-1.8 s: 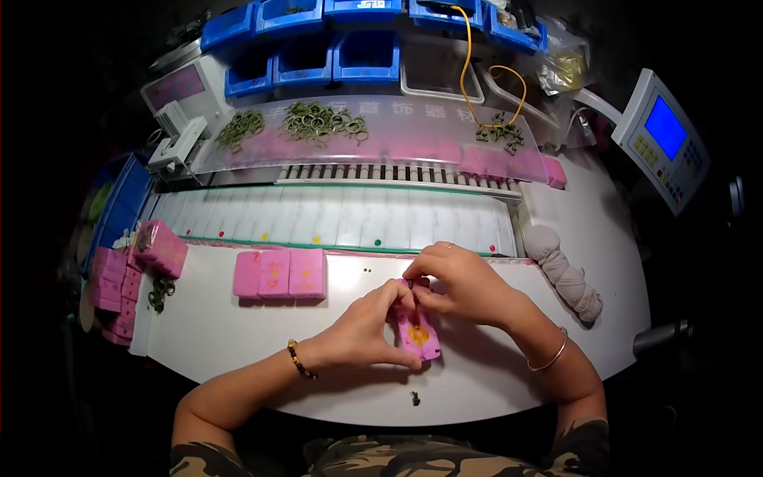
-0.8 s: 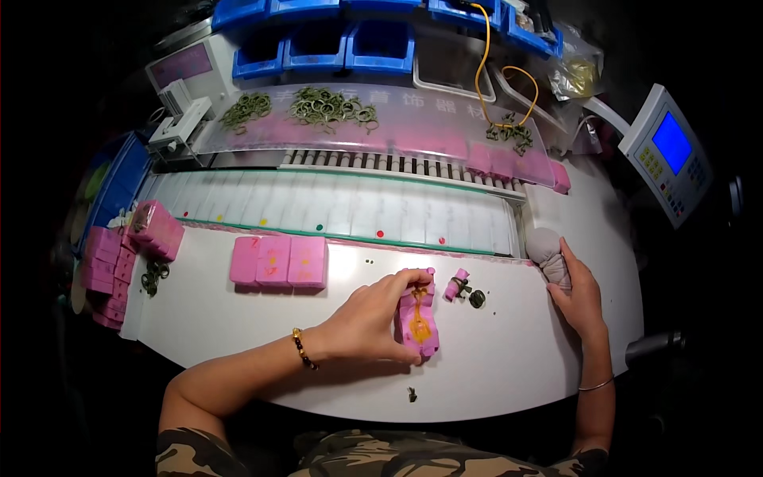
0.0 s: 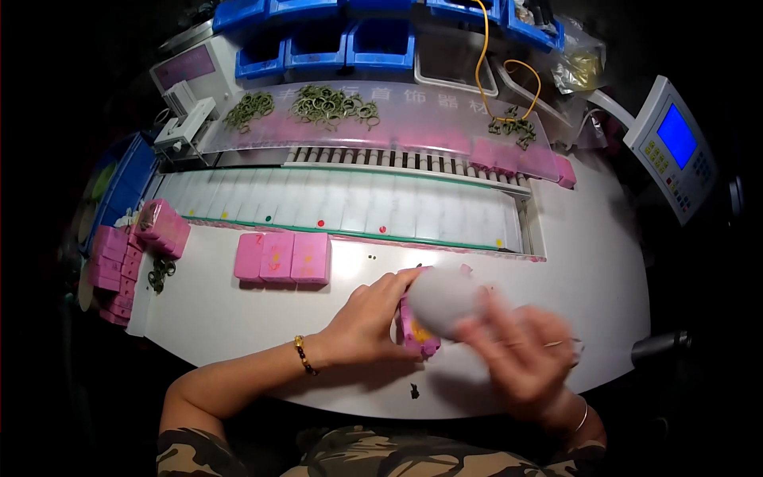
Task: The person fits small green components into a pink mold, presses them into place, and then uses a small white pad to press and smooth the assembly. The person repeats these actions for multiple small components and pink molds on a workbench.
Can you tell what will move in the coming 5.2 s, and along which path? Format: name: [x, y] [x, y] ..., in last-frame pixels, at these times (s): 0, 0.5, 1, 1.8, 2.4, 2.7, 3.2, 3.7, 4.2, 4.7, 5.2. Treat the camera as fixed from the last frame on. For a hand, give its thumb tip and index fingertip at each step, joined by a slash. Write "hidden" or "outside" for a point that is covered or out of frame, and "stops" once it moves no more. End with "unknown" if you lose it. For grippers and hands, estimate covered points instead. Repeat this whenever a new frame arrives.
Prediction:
pink rubber mold: [416, 329] [420, 320] [421, 336] [422, 343] stops
gray-white cloth pad: [471, 312] [460, 350] [563, 309] [554, 304] stops
green wax ring: [464, 279] [464, 279] [464, 279] [453, 263] [436, 246] [456, 271] [466, 288] [470, 290] [484, 272] [470, 282] [470, 286]
pink cylindrical mold core: [459, 282] [459, 282] [459, 282] [443, 262] [422, 248] [443, 271] [454, 286] [455, 287] [466, 278] [457, 286] [449, 293]
small pink core plug: hidden hidden hidden [465, 267] [479, 259] [467, 295] hidden hidden hidden hidden hidden
left hand: [421, 353]/[429, 277] [423, 358]/[437, 287] [418, 376]/[424, 368] [440, 270]/[441, 257] [422, 254]/[424, 244] [434, 284]/[438, 263] [441, 299]/[447, 284] [443, 299]/[445, 283] [435, 286]/[438, 272] [442, 302]/[449, 287] [442, 305]/[437, 297]
right hand: [479, 342]/[459, 321] [490, 368]/[462, 347] [519, 294]/[501, 264] [461, 275]/[456, 267] [490, 256]/[480, 260] [463, 280]/[454, 259] [449, 298]/[454, 278] [457, 304]/[463, 282] [478, 272]/[478, 272] [455, 285]/[451, 285] [455, 290]/[452, 286]

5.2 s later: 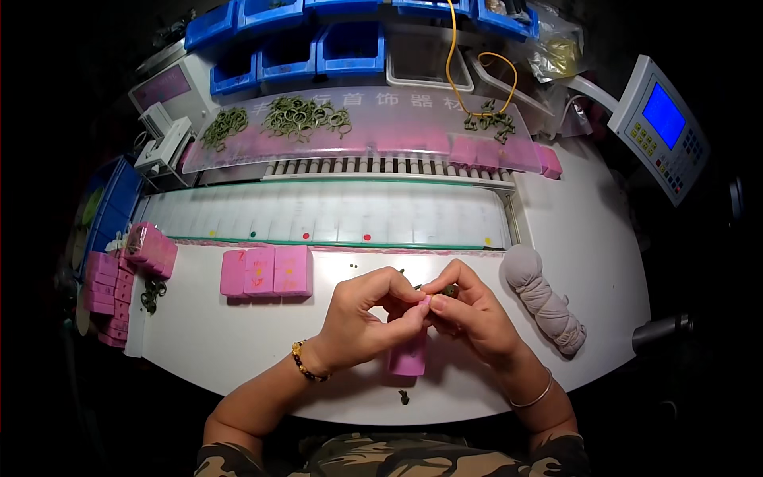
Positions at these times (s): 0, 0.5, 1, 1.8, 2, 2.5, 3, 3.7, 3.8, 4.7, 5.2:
green wax ring: [448, 291] [467, 282] [443, 293] [426, 287] [425, 288] [398, 275] [56, 288] hidden hidden hidden hidden
pink cylindrical mold core: [426, 301] [374, 253] [377, 271] [381, 299] hidden hidden hidden [362, 247] [393, 257] [416, 289] [421, 286]
small pink core plug: hidden hidden [455, 300] [470, 298] [471, 297] [474, 288] [484, 258] [439, 270] [441, 269] [436, 292] [437, 284]
left hand: [422, 311]/[415, 304] [353, 246]/[361, 255] [412, 286]/[418, 306] [410, 302]/[411, 288] [409, 298]/[408, 286] [380, 286]/[377, 275] [65, 288]/[59, 289] [356, 258]/[361, 234] [390, 269]/[394, 245] [406, 293]/[412, 276] [412, 301]/[411, 278]
right hand: [433, 296]/[430, 291] [449, 291]/[452, 271] [432, 302]/[433, 264] [437, 306]/[440, 284] [434, 304]/[437, 285] [451, 287]/[453, 272] [489, 266]/[483, 237] [445, 279]/[438, 255] [447, 279]/[439, 256] [441, 301]/[444, 298] [427, 308]/[441, 269]

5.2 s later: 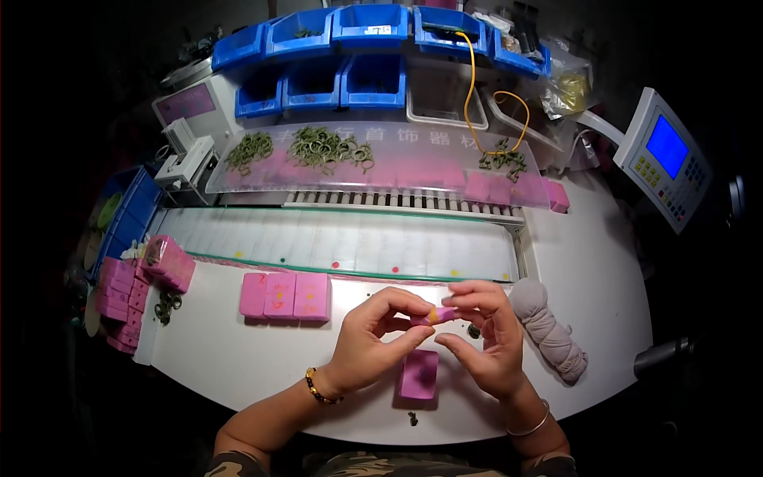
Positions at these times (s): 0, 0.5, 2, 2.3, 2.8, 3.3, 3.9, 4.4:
pink rubber mold: [418, 374] [418, 374] [418, 374] [418, 374] [418, 374] [427, 366] [427, 349] [436, 365]
pink cylindrical mold core: [434, 316] hidden [534, 301] [545, 297] [522, 300] [487, 344] [434, 382] [453, 392]
left hand: [425, 329]/[425, 308] [433, 352]/[449, 337] [418, 337]/[432, 324] [393, 352]/[413, 335] [398, 390]/[409, 367] [420, 393]/[421, 366] [403, 341]/[417, 336] [414, 344]/[429, 343]
right hand: [438, 336]/[454, 301] [433, 358]/[440, 321] [532, 309]/[539, 288] [540, 312]/[551, 294] [519, 307]/[530, 287] [473, 367]/[498, 325] [433, 389]/[444, 367] [445, 402]/[468, 378]

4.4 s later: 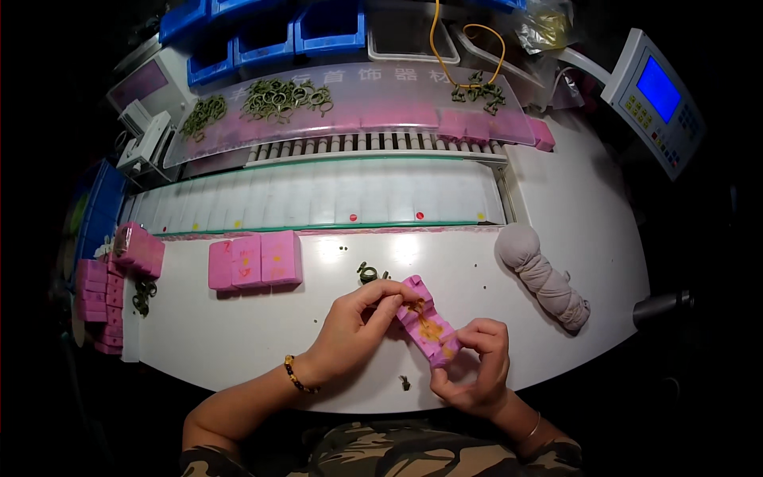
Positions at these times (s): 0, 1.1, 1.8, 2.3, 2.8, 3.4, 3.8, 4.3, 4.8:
pink rubber mold: [426, 321] [433, 326] [430, 316] [417, 295] [418, 300] [421, 295] [420, 293] [427, 298] [436, 298]
pink cylindrical mold core: [447, 351] [428, 335] [427, 320] hidden hidden hidden hidden hidden hidden
left hand: [399, 299]/[415, 296] [412, 316]/[423, 309] [406, 316]/[417, 304] [408, 312]/[418, 291] [408, 311]/[412, 280] [410, 300]/[409, 274] [423, 306]/[415, 273] [434, 309]/[424, 278] [434, 317]/[432, 277]
right hand: [440, 362]/[462, 334] [420, 347]/[446, 321] [419, 334]/[442, 306] [421, 328]/[433, 268] [424, 318]/[434, 287] [420, 308]/[439, 282] [426, 307]/[439, 280] [433, 313]/[445, 281] [450, 318]/[458, 272]

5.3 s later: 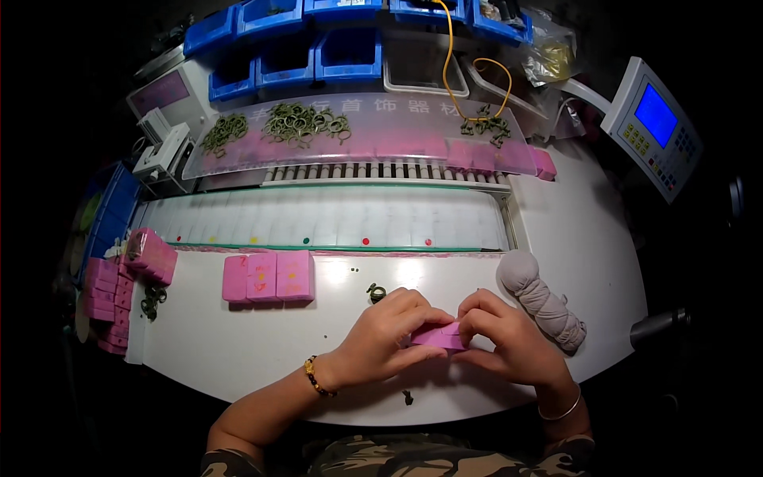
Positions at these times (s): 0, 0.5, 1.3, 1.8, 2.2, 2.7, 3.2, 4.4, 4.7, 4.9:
pink rubber mold: [438, 336] [438, 318] [448, 280] [294, 207] [260, 199] [173, 212] stops
left hand: [440, 354]/[447, 319] [442, 338]/[439, 299] [424, 313]/[409, 276] [309, 226]/[293, 205] [280, 211]/[265, 193] [315, 340]/[315, 337] [342, 446]/[340, 436] [298, 437]/[292, 429] [289, 435]/[281, 427] [277, 425]/[272, 422]
right hand: [458, 360]/[465, 339] [460, 333]/[480, 338] [441, 302]/[459, 275] [442, 328]/[460, 267] [414, 343]/[423, 275] [351, 368]/[333, 321] [343, 368]/[325, 317] [257, 429]/[216, 380] [243, 466]/[205, 422] [240, 418]/[205, 370]

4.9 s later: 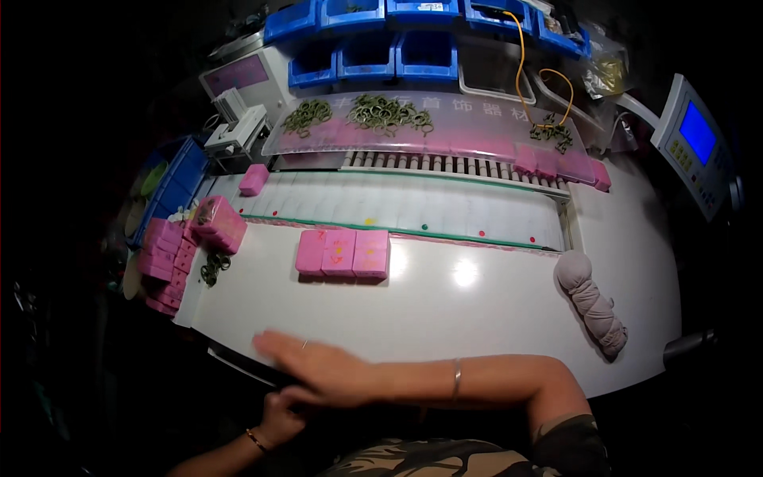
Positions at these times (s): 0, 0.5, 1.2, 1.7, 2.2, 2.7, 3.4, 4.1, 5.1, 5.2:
gray-white cloth pad: [590, 303] [590, 303] [590, 303] [590, 303] [590, 303] [590, 303] [590, 303] [579, 287] [550, 284] [572, 282]
pink rubber mold: [372, 254] [399, 265] [479, 282] [475, 289] [472, 284] [473, 296] [472, 300] [472, 294] [467, 300] [473, 309]
pink and yellow core with green ring: hidden hidden hidden hidden [475, 287] [478, 299] [517, 260] [506, 274] stops
left hand: [320, 402]/[315, 399] [360, 367]/[359, 360] [474, 307]/[479, 264] [456, 301]/[463, 276] [454, 272]/[469, 275] [470, 339]/[484, 283] [466, 345]/[481, 277] [468, 341]/[481, 267] [465, 346]/[474, 279] [466, 350]/[473, 308]
right hand: [289, 388]/[264, 335] [398, 295]/[397, 238] [485, 313]/[490, 286] [482, 311]/[478, 300] [479, 319]/[478, 315] [489, 330]/[494, 313] [505, 279]/[511, 259] [575, 305]/[576, 256] [550, 302]/[531, 270] [558, 287]/[549, 256]

